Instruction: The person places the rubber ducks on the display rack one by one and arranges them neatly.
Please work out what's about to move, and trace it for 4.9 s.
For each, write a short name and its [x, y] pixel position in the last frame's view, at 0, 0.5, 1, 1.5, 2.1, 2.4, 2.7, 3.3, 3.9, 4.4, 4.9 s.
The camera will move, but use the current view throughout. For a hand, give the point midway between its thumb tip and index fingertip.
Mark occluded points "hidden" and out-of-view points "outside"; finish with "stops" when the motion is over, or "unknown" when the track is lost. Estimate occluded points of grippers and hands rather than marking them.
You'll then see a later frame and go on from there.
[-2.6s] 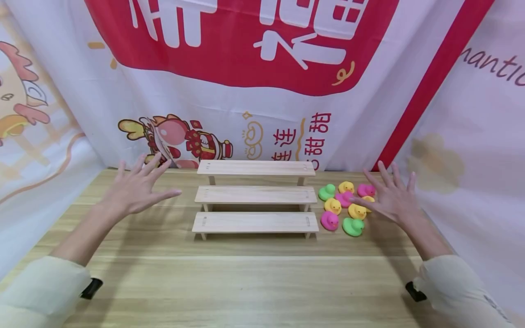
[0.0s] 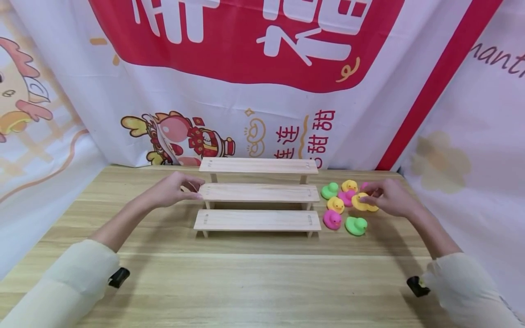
yellow rubber duck: [360, 201] [352, 197] [340, 188] [326, 183] [308, 176] [300, 173] [293, 171] [280, 167] [266, 164] [260, 164] [241, 164]
right hand: [354, 199] [347, 193] [334, 186] [323, 182] [307, 174] [297, 170] [290, 169] [277, 163] [262, 161] [255, 161] [236, 161]

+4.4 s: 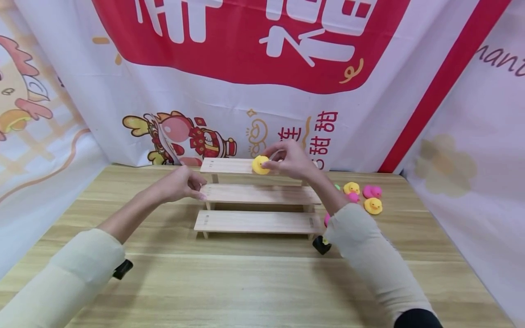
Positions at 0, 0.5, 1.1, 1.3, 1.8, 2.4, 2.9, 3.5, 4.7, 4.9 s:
yellow rubber duck: [262, 165] [243, 165] [226, 161] stops
right hand: [257, 162] [238, 162] [220, 157] [219, 156] [219, 156] [219, 156] [230, 154] [264, 164] [336, 187] [344, 190]

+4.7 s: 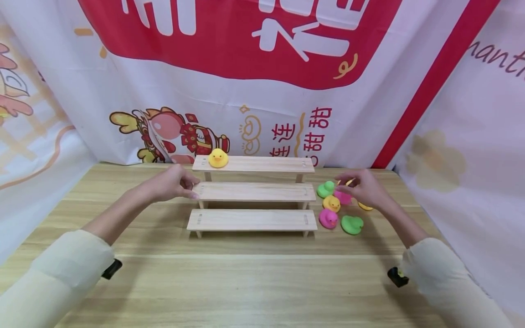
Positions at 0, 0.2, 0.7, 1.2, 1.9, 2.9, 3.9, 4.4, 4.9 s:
pink rubber duck: [343, 197] [343, 197] [343, 197] [343, 197] [344, 198] [345, 190] [337, 178] [332, 168] [318, 162]
right hand: [331, 185] [338, 187] [344, 192] [344, 193] [343, 196] [340, 188] [332, 176] [328, 165] [315, 159]

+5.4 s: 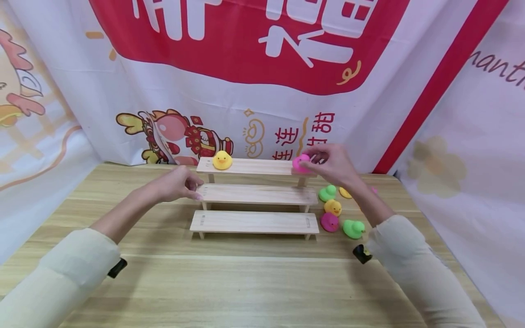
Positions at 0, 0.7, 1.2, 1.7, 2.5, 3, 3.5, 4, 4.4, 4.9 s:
pink rubber duck: [301, 164] [280, 162] [267, 162] [260, 161] stops
right hand: [296, 160] [276, 159] [264, 158] [256, 156] [255, 160] [256, 159] [281, 164] [312, 176] [330, 191] [344, 212]

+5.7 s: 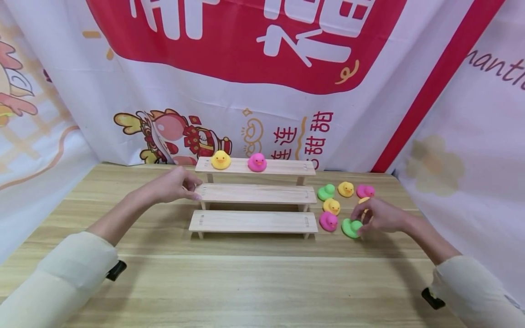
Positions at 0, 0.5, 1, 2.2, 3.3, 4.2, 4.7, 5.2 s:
green rubber duck: [352, 228] [353, 225] [355, 216] [345, 187] [331, 166] [311, 163] [302, 159] [293, 161]
right hand: [349, 227] [349, 223] [352, 216] [343, 188] [327, 165] [308, 162] [300, 159] [289, 160]

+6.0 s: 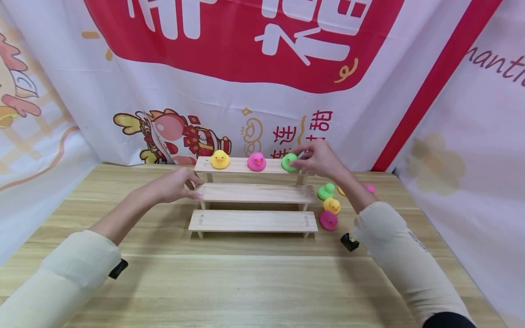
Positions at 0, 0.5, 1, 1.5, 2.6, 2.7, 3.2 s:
right hand: [284, 160] [284, 160] [288, 158] [313, 167] [363, 192] [364, 194] [362, 201]

